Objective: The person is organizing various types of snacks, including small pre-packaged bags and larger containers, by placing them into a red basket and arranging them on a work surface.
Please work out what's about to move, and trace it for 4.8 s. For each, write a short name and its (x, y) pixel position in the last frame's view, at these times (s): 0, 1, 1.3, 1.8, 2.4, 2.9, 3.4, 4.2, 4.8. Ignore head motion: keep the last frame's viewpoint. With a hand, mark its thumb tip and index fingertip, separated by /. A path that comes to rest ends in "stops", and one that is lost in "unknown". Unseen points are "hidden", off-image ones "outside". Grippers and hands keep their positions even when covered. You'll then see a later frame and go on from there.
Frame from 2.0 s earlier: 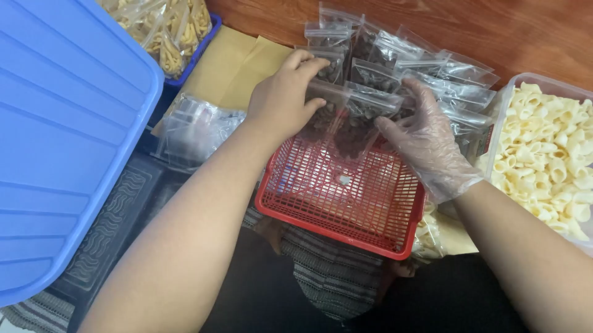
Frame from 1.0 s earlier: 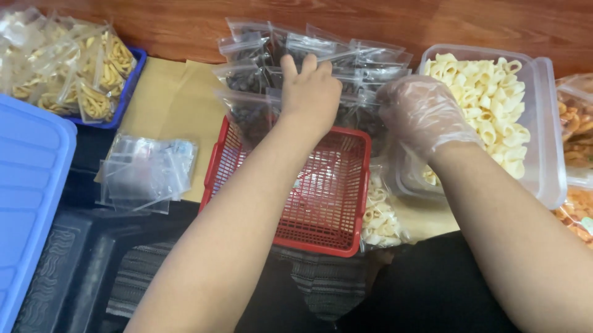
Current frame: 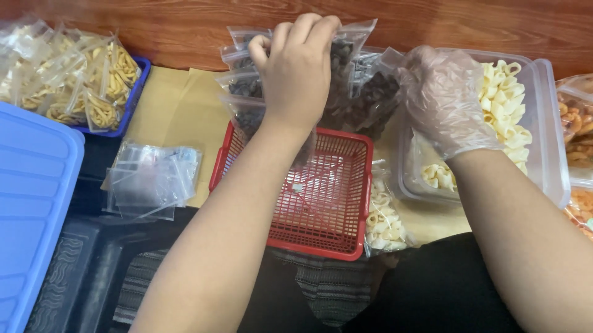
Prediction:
zip bag of dark snacks: (246, 118) (246, 118) (246, 118) (246, 118) (231, 112) (234, 106) (246, 116) (264, 132) (261, 127)
zip bag of dark snacks: (295, 117) (295, 117) (295, 117) (295, 117) (298, 139) (305, 129) (313, 125) (296, 124) (296, 124)
zip bag of dark snacks: (339, 67) (314, 164) (323, 164) (328, 166) (333, 166) (336, 167) (332, 167) (337, 163) (324, 169)
zip bag of dark snacks: (375, 94) (349, 128) (342, 124) (338, 124) (338, 130) stops
left hand: (328, 36)/(339, 26) (307, 136)/(318, 138) (316, 136)/(327, 133) (323, 137)/(333, 132) (296, 152)/(303, 88) (291, 142)/(299, 82) (298, 146)/(302, 86) (280, 129)/(270, 92) (276, 120)/(264, 87)
right hand: (402, 66)/(407, 69) (360, 99)/(368, 100) (354, 118)/(349, 112) (348, 107)/(351, 105) (346, 143)/(361, 143) (356, 153)/(361, 153) (354, 151)/(358, 145) (357, 144)/(377, 158) (345, 154)/(344, 157)

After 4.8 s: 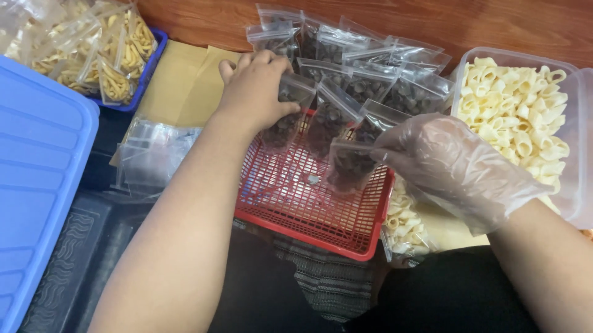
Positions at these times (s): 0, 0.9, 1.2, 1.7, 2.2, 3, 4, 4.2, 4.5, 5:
zip bag of dark snacks: (285, 117) (290, 88) stops
zip bag of dark snacks: (351, 166) (270, 138) (267, 140) (268, 141) (266, 140) (265, 142) (271, 139) stops
zip bag of dark snacks: hidden hidden hidden hidden (351, 74) (315, 140) stops
zip bag of dark snacks: hidden hidden hidden hidden hidden hidden hidden hidden (371, 86) (350, 81)
left hand: (299, 110)/(290, 74) (263, 86)/(260, 76) (276, 141)/(264, 86) (287, 146)/(259, 52) (284, 146)/(275, 66) (272, 153)/(265, 96) (271, 153)/(270, 97) (273, 152)/(269, 96) (275, 150)/(271, 91) (276, 152)/(274, 91)
right hand: (376, 152)/(373, 155) (292, 98)/(287, 112) (290, 114)/(285, 106) (342, 72)/(328, 48) (336, 37)/(339, 56) (337, 119)/(329, 110) (345, 102)/(353, 85) (383, 92)/(382, 77) (359, 89)/(357, 98) (378, 71)/(378, 82)

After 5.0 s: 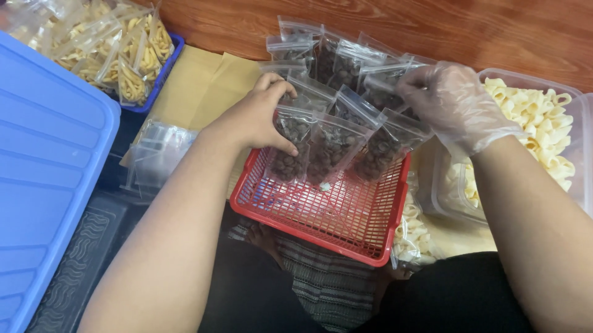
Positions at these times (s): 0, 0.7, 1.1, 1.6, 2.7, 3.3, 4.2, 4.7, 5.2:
zip bag of dark snacks: (291, 145) (295, 149) (299, 151) (299, 150) (298, 144) (297, 151) (301, 148) stops
zip bag of dark snacks: (394, 95) (403, 150) (381, 163) (407, 152) stops
zip bag of dark snacks: hidden (438, 104) (438, 104) (433, 106) (442, 78) (377, 185) (375, 191) stops
left hand: (296, 159)/(295, 100) (298, 157)/(295, 95) (296, 160)/(296, 91) (295, 164)/(297, 103) (296, 157)/(294, 100) (298, 161)/(295, 86) (294, 171)/(297, 87) (302, 167)/(300, 88) (302, 163)/(293, 89)
right hand: (402, 86)/(400, 96) (446, 127)/(440, 139) (404, 145)/(403, 143) (449, 101)/(450, 109) (489, 81)/(489, 84) (406, 175)/(407, 191) (441, 110)/(442, 102) (441, 94)/(442, 74) (455, 77)/(451, 77)

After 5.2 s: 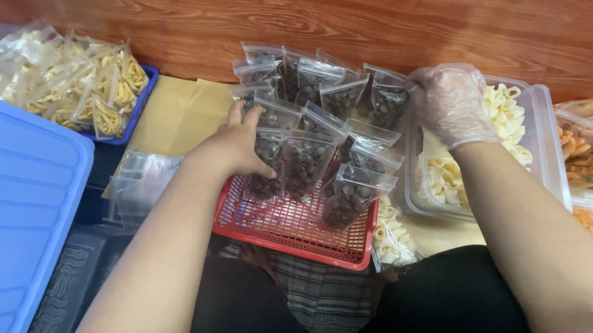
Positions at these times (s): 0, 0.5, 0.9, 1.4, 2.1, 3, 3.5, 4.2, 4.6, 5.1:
zip bag of dark snacks: (267, 166) (262, 171) (248, 195) (248, 195) hidden hidden hidden hidden hidden hidden
zip bag of dark snacks: (390, 102) (411, 77) (410, 58) (293, 179) (287, 197) (288, 187) (281, 193) (287, 188) stops
zip bag of dark snacks: (380, 79) (393, 47) (388, 14) (280, 127) (261, 168) (266, 174) (262, 182) (265, 189) stops
left hand: (275, 179)/(260, 109) (273, 183)/(264, 99) (295, 168)/(265, 68) (287, 151)/(287, 101) (241, 149)/(253, 139) (243, 156)/(248, 147) (241, 172)/(255, 145) (244, 129)/(271, 115) (250, 128)/(275, 113) (257, 131)/(273, 113)
right hand: (412, 83)/(409, 82) (453, 41)/(454, 49) (497, 29)/(500, 29) (336, 143)/(326, 135) (313, 167)/(305, 155) (319, 159)/(313, 144) (311, 163)/(313, 147) (348, 93)/(332, 65) (333, 100)/(332, 66) (330, 101)/(333, 91)

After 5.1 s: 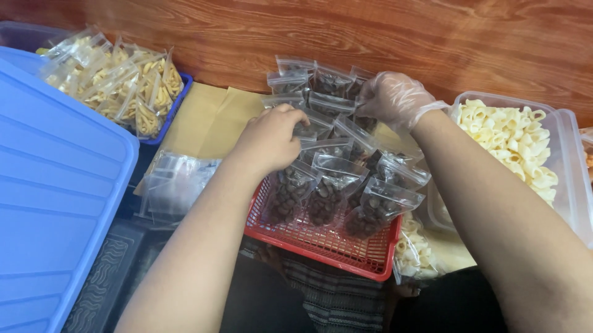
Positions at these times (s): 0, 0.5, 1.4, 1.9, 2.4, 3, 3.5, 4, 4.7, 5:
zip bag of dark snacks: (365, 106) (368, 109) (415, 110) (339, 213) (338, 222) (327, 212) (332, 211) (332, 211) (337, 211) (330, 212)
left hand: (291, 139)/(306, 123) (298, 136)/(306, 117) (328, 166)/(342, 133) (308, 166)/(299, 143) (280, 191)/(288, 165) (279, 189)/(287, 157) (318, 151)/(315, 137) (329, 138)/(334, 135) (306, 177)/(313, 160) (301, 186)/(305, 169)
right hand: (358, 114)/(361, 106) (363, 113)/(367, 104) (482, 74)/(479, 64) (341, 197)/(329, 184) (329, 206)/(331, 195) (342, 184)/(338, 164) (361, 174)/(364, 156) (354, 170)/(349, 158) (356, 182)/(353, 169) (344, 207)/(349, 178)

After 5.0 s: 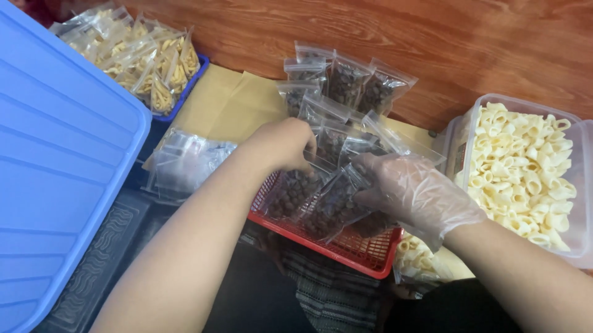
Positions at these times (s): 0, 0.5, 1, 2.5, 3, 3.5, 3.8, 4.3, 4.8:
zip bag of dark snacks: (373, 222) (369, 215) (368, 215) (389, 213) stops
zip bag of dark snacks: (295, 190) (293, 171) (290, 182) (298, 167) (299, 167) (301, 172) stops
zip bag of dark snacks: (335, 203) (333, 184) (332, 180) (342, 175) stops
pair of zip bags of dark snacks: (364, 86) (364, 86) (364, 86) (364, 86) (364, 86) (363, 90) (355, 84) (362, 87) (389, 57)
left hand: (309, 174)/(314, 158) (291, 147)/(294, 146) (281, 182)/(295, 148) (288, 178)/(300, 137) (292, 183)/(298, 136) (358, 119)/(333, 96) (360, 102)/(339, 89) (352, 105)/(335, 90) (355, 114)/(338, 89)
right hand: (350, 199)/(357, 170) (343, 172)/(346, 160) (340, 177)/(344, 155) (354, 178)/(358, 136) (370, 146)/(377, 122) (384, 95)/(387, 69) (364, 82)/(366, 66) (375, 68)/(373, 69) (419, 41)/(410, 39)

